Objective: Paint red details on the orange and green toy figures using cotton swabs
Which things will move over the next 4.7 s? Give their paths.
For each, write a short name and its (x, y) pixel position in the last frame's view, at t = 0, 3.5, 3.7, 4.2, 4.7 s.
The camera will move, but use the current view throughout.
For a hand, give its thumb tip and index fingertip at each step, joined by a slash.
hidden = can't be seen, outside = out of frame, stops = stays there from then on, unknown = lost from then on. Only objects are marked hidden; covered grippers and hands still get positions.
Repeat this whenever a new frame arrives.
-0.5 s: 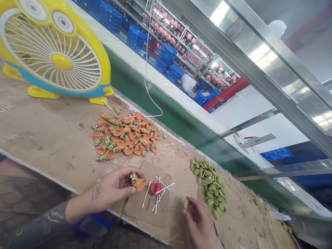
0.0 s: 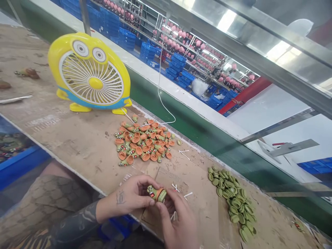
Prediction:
white cotton swab: (185, 196) (183, 197) (180, 196) stops
orange and green toy figure: hidden (118, 142) (118, 141) (146, 178) (157, 188)
left hand: (155, 205)/(159, 188) (120, 144)/(118, 141) (120, 143)/(115, 142) (151, 185)/(149, 175) (158, 194)/(160, 187)
right hand: (162, 202)/(163, 190) (198, 197)/(193, 193) (189, 190)/(187, 189) (180, 194)/(178, 200) (176, 194)/(170, 195)

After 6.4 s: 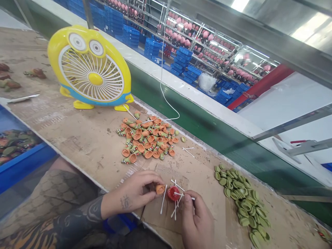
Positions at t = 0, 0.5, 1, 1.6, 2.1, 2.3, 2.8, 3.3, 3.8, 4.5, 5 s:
white cotton swab: (185, 196) (185, 197) (177, 194) (182, 196) (179, 197) (173, 193) (182, 195) (185, 196) (173, 189) (186, 194) (179, 196)
orange and green toy figure: (159, 189) (160, 188) (159, 189) (156, 184) (156, 186) (157, 186) (157, 186) (155, 180) (154, 185) stops
left hand: (153, 193)/(164, 188) (154, 192)/(163, 187) (156, 196)/(163, 189) (154, 190)/(161, 179) (155, 194)/(162, 183) (155, 194)/(162, 184) (154, 195)/(160, 186) (159, 187)/(158, 179) (158, 193)/(158, 186) (160, 194)/(158, 188) (159, 188)/(158, 186)
right hand: (187, 195)/(182, 197) (188, 199)/(183, 199) (181, 198)/(175, 198) (183, 195)/(178, 198) (182, 200)/(176, 199) (177, 195)/(171, 194) (186, 196)/(180, 196) (188, 195)/(183, 198) (176, 187)/(169, 192) (186, 193)/(182, 194) (239, 213)/(242, 216)

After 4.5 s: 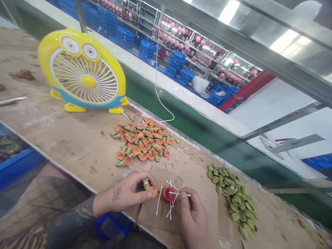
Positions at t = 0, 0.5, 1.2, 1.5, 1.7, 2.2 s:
green oval toy base: hidden (237, 219) (181, 208) (155, 192) (153, 191) (152, 194)
left hand: (154, 195)/(152, 190) (154, 189)/(153, 188) (150, 199)/(153, 186) (146, 200)/(154, 187) (146, 197)/(154, 188) (141, 197)/(152, 192)
right hand: (180, 192)/(176, 193) (229, 209)/(232, 211) (177, 215)/(182, 203) (149, 198)/(156, 190) (148, 197)/(154, 191) (146, 199)/(152, 195)

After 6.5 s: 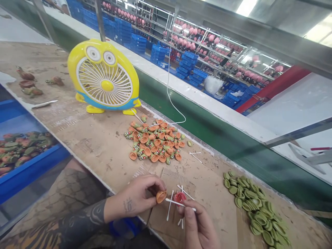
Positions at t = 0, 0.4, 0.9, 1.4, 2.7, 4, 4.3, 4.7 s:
white cotton swab: (178, 202) (175, 201) (191, 201) (194, 204) (192, 204) (188, 203) (188, 200) (175, 193)
orange and green toy figure: (160, 196) (160, 198) (161, 195) (161, 192) (159, 190) stops
left hand: (161, 199)/(163, 195) (159, 200)/(164, 197) (156, 201)/(165, 195) (159, 198)/(166, 190) (157, 196)/(167, 182) (162, 198)/(161, 187) (162, 195)/(160, 185) (162, 197)/(160, 188)

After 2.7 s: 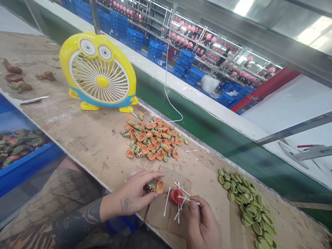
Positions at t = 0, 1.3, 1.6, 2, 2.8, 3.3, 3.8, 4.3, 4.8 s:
white cotton swab: (188, 200) (184, 199) (184, 196) (172, 189) (191, 198) (183, 198) (183, 198) (183, 198) hidden
green oval toy base: hidden hidden hidden hidden hidden (250, 222) (234, 219) (220, 217) (161, 193)
left hand: (154, 193)/(164, 179) (159, 194)/(158, 184) (159, 192)/(157, 182) (159, 193)/(157, 185) (157, 182)/(162, 172) (158, 180)/(160, 171) (158, 183)/(161, 174) (156, 187)/(161, 174) (153, 203)/(157, 186)
right hand: (193, 200)/(187, 201) (188, 198)/(184, 200) (189, 197)/(185, 196) (179, 189)/(173, 189) (194, 198)/(189, 198) (246, 211)/(253, 213) unknown

